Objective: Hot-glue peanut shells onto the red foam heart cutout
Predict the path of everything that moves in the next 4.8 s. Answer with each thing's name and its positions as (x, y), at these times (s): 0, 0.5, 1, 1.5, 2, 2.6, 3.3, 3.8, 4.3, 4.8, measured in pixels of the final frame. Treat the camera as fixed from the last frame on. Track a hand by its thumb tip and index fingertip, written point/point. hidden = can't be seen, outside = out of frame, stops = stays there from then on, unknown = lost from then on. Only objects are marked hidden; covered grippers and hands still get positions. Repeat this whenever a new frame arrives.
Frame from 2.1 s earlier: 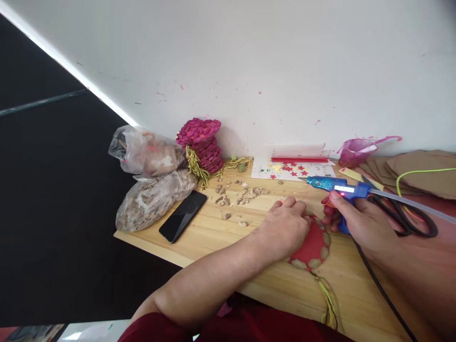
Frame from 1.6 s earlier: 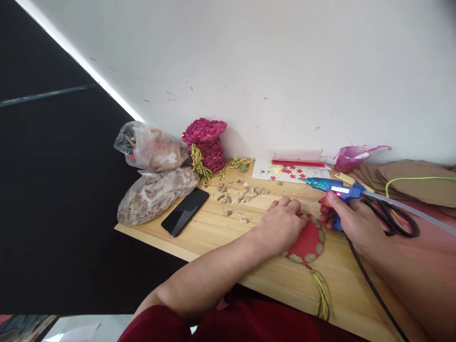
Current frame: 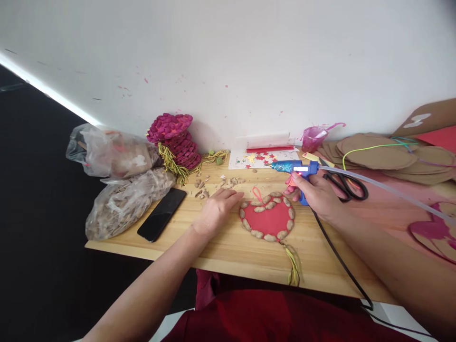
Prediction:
blue hot glue gun: (299, 169) (300, 168) (300, 168) (300, 169) (305, 165) (311, 162) (308, 163) stops
left hand: (230, 199)/(243, 195) (231, 198)/(235, 197) (224, 192)/(230, 192) (244, 226)/(249, 200) (241, 204)/(245, 196) (250, 169)/(254, 170) (245, 168)/(249, 170) (235, 195)/(234, 195) stops
right hand: (290, 173)/(288, 183) (290, 173)/(289, 182) (292, 173)/(289, 183) (293, 172)/(288, 183) (297, 168)/(294, 182) (302, 163)/(298, 177) (300, 164)/(297, 179) stops

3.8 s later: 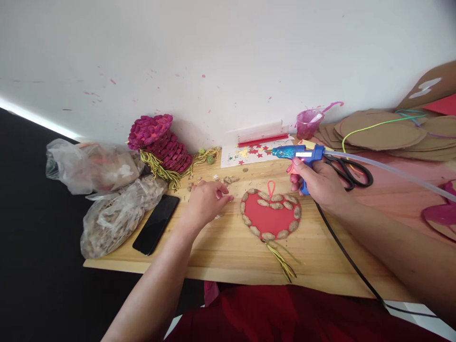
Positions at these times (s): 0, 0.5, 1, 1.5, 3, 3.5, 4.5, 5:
blue hot glue gun: (302, 154) (302, 153) (302, 155) (302, 161) (296, 178) stops
left hand: (229, 196)/(227, 196) (225, 197)/(228, 197) (226, 194)/(229, 196) (240, 174)/(237, 175) (242, 174)/(241, 176) stops
right hand: (292, 158)/(292, 172) (292, 157)/(292, 172) (292, 159)/(292, 174) (292, 170)/(292, 187) (285, 190)/(290, 207) (284, 190)/(289, 207) (285, 187)/(292, 206) (285, 188)/(290, 202)

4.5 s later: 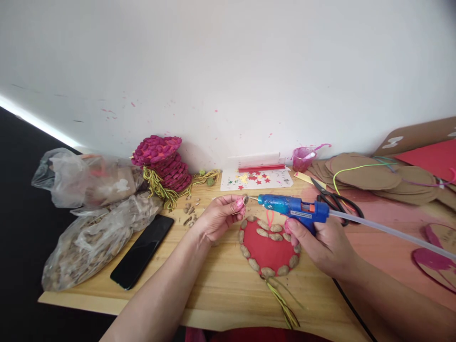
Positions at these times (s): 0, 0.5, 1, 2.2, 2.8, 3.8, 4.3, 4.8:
blue hot glue gun: (299, 209) (298, 208) (300, 210) (295, 214) (296, 213) (300, 205) (292, 201) (288, 202)
peanut shell piece: (245, 199) (245, 200) (243, 199) (244, 198) (244, 199) (244, 199) (252, 226) (253, 224)
left hand: (245, 202)/(243, 204) (245, 201)/(243, 204) (243, 201)/(240, 204) (244, 201)/(241, 202) (244, 201)/(241, 203) (244, 202)/(241, 204) (247, 228)/(252, 230) (250, 225)/(254, 228)
right hand: (287, 220)/(294, 240) (287, 221)/(292, 235) (289, 221)/(293, 237) (286, 227)/(289, 241) (286, 224)/(286, 235) (289, 215)/(292, 229) (284, 208)/(283, 220) (280, 209)/(281, 223)

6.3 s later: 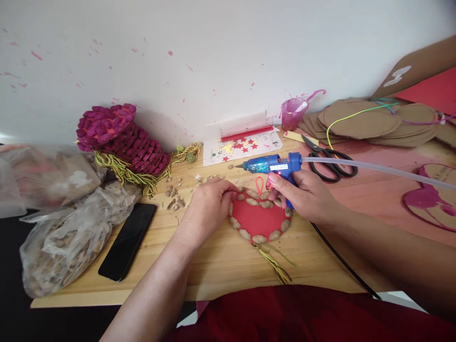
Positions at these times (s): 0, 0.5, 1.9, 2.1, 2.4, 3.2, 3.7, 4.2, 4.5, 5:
blue hot glue gun: (277, 166) (277, 166) (273, 166) (278, 162) (286, 157) (286, 155) (285, 157) (285, 158) (281, 162) (281, 159)
left hand: (229, 192)/(239, 193) (237, 194)/(241, 196) (233, 195)/(240, 197) (233, 195)/(240, 198) (235, 194)/(241, 198) (232, 210)/(241, 195) (239, 209)/(239, 199) (220, 215)/(231, 190) (245, 243)/(226, 203) (234, 242)/(239, 207)
right hand: (268, 177)/(271, 193) (268, 176)/(271, 193) (260, 167)/(273, 188) unknown

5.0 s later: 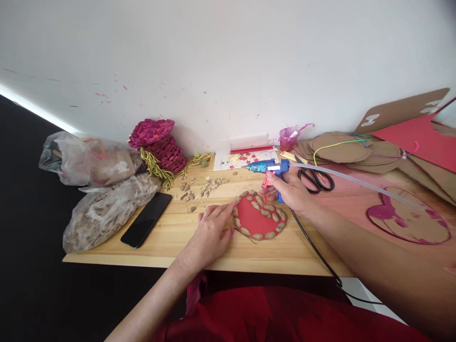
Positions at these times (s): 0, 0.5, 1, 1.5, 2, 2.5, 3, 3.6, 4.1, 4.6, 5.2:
red foam heart with shell border and tassel: (259, 217) (259, 218) (259, 218) (254, 228) (246, 225) (249, 220) (249, 216) stops
left hand: (230, 228)/(237, 202) (235, 196)/(248, 188) (237, 215)/(236, 191) (231, 218)/(238, 188) (243, 230)/(235, 191) (250, 252)/(233, 195) (235, 237)/(224, 199) (199, 212)/(202, 210) (190, 202)/(192, 206) (188, 209)/(192, 207) (187, 197)/(194, 193)

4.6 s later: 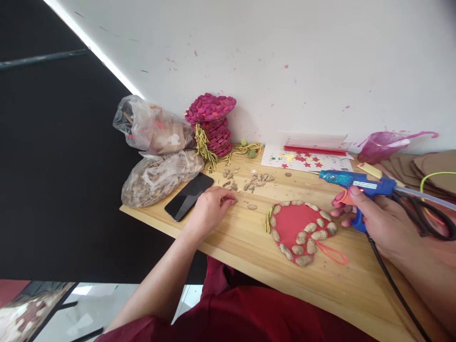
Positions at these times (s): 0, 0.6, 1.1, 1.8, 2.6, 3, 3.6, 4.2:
left hand: (230, 200)/(235, 199) (230, 187)/(237, 184) (231, 180)/(235, 181) (228, 183)/(231, 178) (216, 175)/(226, 170) (220, 176)/(225, 172) (220, 176)/(223, 175) (219, 177)/(223, 177)

